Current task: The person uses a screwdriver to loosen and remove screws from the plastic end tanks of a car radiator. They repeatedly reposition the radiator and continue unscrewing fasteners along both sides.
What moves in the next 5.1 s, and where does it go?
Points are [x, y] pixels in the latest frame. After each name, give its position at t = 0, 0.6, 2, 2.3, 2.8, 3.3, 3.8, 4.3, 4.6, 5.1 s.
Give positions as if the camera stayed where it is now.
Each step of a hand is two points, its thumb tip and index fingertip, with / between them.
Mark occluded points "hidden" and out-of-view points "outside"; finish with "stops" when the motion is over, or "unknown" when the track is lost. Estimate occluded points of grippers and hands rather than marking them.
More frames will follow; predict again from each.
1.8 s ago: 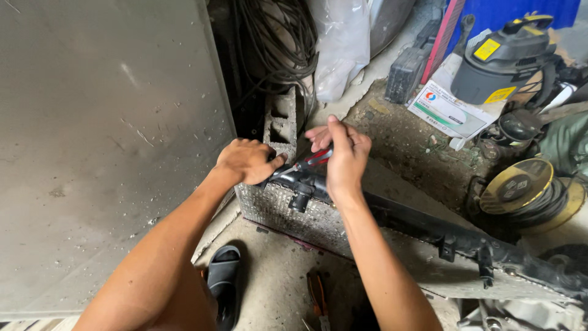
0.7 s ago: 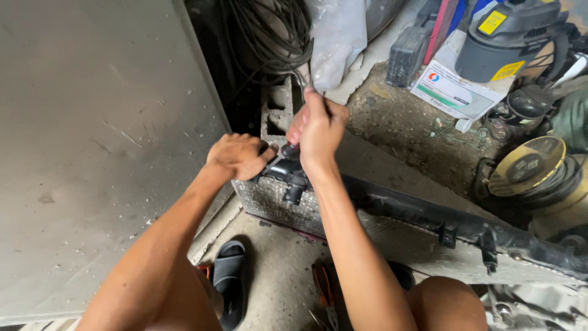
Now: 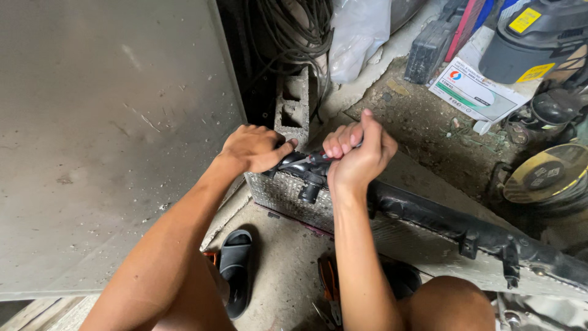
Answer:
car radiator with black plastic tanks: [404, 230] [408, 233] [386, 206] [394, 206] [396, 213] [397, 201] [390, 211] [400, 208] [378, 216] [397, 229]
red and black screwdriver: [322, 158] [328, 153] [267, 126] [263, 122] [248, 125] [272, 106] [250, 125] [244, 114] [314, 141] [497, 189]
left hand: [296, 142]/[277, 151] [293, 142]/[276, 150] [266, 126]/[270, 128] [269, 127]/[274, 126] [260, 131]/[266, 133] [265, 134]/[270, 133] [259, 132]/[266, 135] [257, 133]/[265, 135] [254, 116]/[269, 138] [285, 138]/[275, 123]
right hand: [366, 113]/[358, 146] [373, 106]/[367, 135] [272, 57]/[277, 94] [262, 46]/[268, 80] [241, 52]/[253, 89] [269, 29]/[276, 55] [248, 51]/[259, 86] [228, 35]/[241, 63] [282, 77]/[305, 113] [464, 179]/[478, 188]

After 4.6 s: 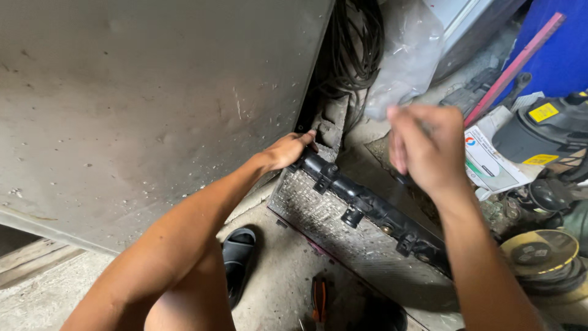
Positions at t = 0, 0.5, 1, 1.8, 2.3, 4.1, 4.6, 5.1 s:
car radiator with black plastic tanks: [404, 253] [427, 270] [429, 272] [421, 259] [423, 252] [413, 211] [428, 228] [429, 243]
red and black screwdriver: [401, 175] [531, 259] [556, 329] outside hidden hidden hidden hidden
left hand: [315, 131]/[316, 153] [349, 161]/[336, 143] [361, 234]/[376, 193] [372, 224]/[372, 204] [391, 239]/[382, 222] [294, 128]/[296, 137] [305, 193]/[311, 167] [316, 232]/[328, 198]
right hand: [392, 114]/[399, 149] [504, 242]/[511, 253] [529, 310]/[538, 329] [512, 297]/[512, 302] [526, 263]/[552, 285] [498, 207]/[508, 206] [518, 254]/[510, 248] [520, 279]/[502, 265]

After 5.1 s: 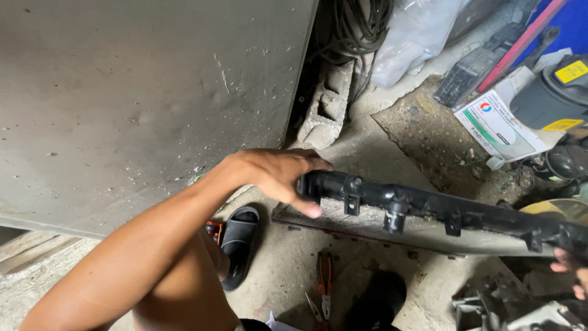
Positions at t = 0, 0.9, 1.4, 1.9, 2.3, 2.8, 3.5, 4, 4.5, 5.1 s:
car radiator with black plastic tanks: [441, 221] [441, 197] [446, 212] [447, 214] [449, 216] [450, 225] [442, 214] [436, 204] [455, 198] [436, 221]
red and black screwdriver: hidden [453, 157] [380, 156] [388, 175] [369, 146] [370, 177] [376, 189] [372, 156] [428, 179] [502, 247]
left hand: [318, 216]/[332, 177] [355, 96]/[335, 115] [341, 108]/[333, 139] [337, 109]/[321, 134] [335, 114]/[322, 139] [352, 135]/[330, 149] [354, 163]/[341, 158] [348, 163]/[335, 161] [366, 161]/[340, 144] [352, 212]/[362, 171]
right hand: [537, 254]/[517, 239] [568, 103]/[521, 145] [435, 113]/[408, 149] [430, 133]/[402, 168] [419, 84]/[402, 118] [416, 134]/[392, 166] [406, 162]/[382, 191] [427, 108]/[408, 137] [475, 125]/[452, 158] [582, 216]/[582, 249]

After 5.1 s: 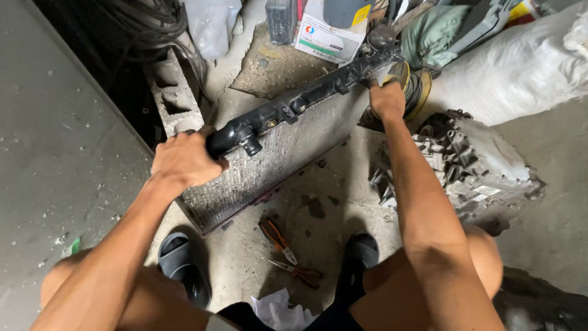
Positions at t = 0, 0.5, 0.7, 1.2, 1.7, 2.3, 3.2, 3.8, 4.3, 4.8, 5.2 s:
car radiator with black plastic tanks: [289, 133] [303, 138] [289, 148] [279, 178] [315, 190] [334, 192] [339, 183] [340, 181] [340, 183] [351, 180] [352, 181]
red and black screwdriver: [328, 122] [374, 129] [374, 142] [386, 195] [414, 236] [429, 251] [443, 244] [467, 234] [341, 253] [305, 245] hidden
orange-handled combination pliers: [277, 240] [277, 240] [277, 240] [277, 240] [277, 240] [277, 240] [277, 240] [277, 240] [277, 240] [272, 229] [273, 232]
left hand: [222, 169]/[212, 134] [209, 176]/[205, 140] [174, 179]/[175, 145] [165, 175]/[175, 144] [180, 161]/[198, 133] [202, 154]/[218, 135] [236, 137]/[252, 118] [250, 134]/[266, 118] [255, 137]/[271, 117] [270, 111]/[266, 112] [266, 101]/[266, 114]
right hand: [365, 70]/[381, 91] [367, 79]/[365, 101] [366, 92]/[366, 113] [370, 150]/[376, 171] [413, 204]/[412, 216] [430, 217]/[425, 230] [444, 198]/[439, 210] [472, 203]/[458, 224] [288, 250]/[302, 246] [269, 241]/[277, 227] [272, 242]/[284, 231]

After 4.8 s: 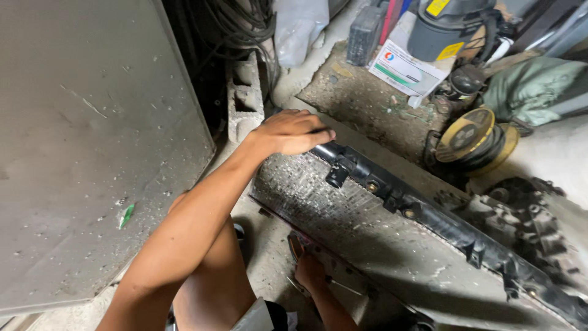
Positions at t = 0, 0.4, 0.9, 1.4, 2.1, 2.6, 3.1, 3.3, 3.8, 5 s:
car radiator with black plastic tanks: [400, 234] [400, 235] [400, 232] [397, 233] [396, 233] [390, 232] [391, 228] [385, 223] [376, 219] [380, 219]
red and black screwdriver: [326, 279] hidden hidden hidden [324, 287] [278, 248] [320, 161] [323, 123] [308, 119] [302, 106]
orange-handled combination pliers: [297, 248] [297, 251] [297, 250] [297, 250] [292, 276] [286, 282] stops
left hand: [331, 136]/[326, 134] [330, 125]/[326, 136] [312, 121]/[302, 120] [285, 118]/[295, 112] [281, 96]/[291, 111] [281, 106]/[292, 111] [279, 107]/[291, 114] [283, 112]/[293, 120] [285, 117]/[290, 123] [287, 114]/[289, 128]
right hand: [290, 261]/[302, 249] [293, 262]/[308, 255] [293, 268]/[310, 254] [292, 267]/[305, 254] [289, 273]/[299, 263] [271, 251]/[266, 242] [311, 157]/[320, 147] [306, 116]/[329, 106] [283, 108]/[315, 110] [336, 53]/[326, 77]

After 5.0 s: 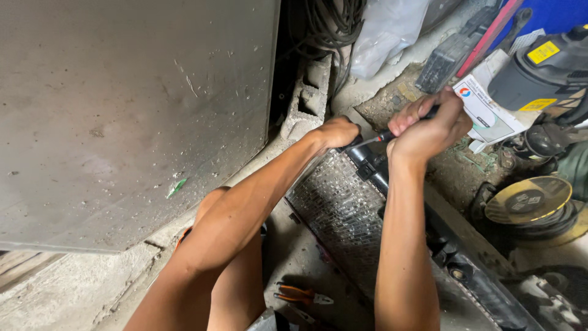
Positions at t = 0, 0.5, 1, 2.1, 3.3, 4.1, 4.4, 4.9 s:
car radiator with black plastic tanks: [427, 271] [431, 270] [430, 273] [433, 276] [440, 280] [442, 280] [440, 281] [435, 280]
red and black screwdriver: [390, 135] [384, 125] [389, 143] [403, 132] [404, 130] [402, 134] [397, 142] [402, 152]
right hand: [453, 91]/[432, 113] [441, 70]/[421, 97] [459, 107]/[428, 131] [476, 91]/[450, 110] [478, 84]/[456, 101] [473, 89]/[452, 107] [469, 101]/[448, 120] [473, 105]/[451, 129]

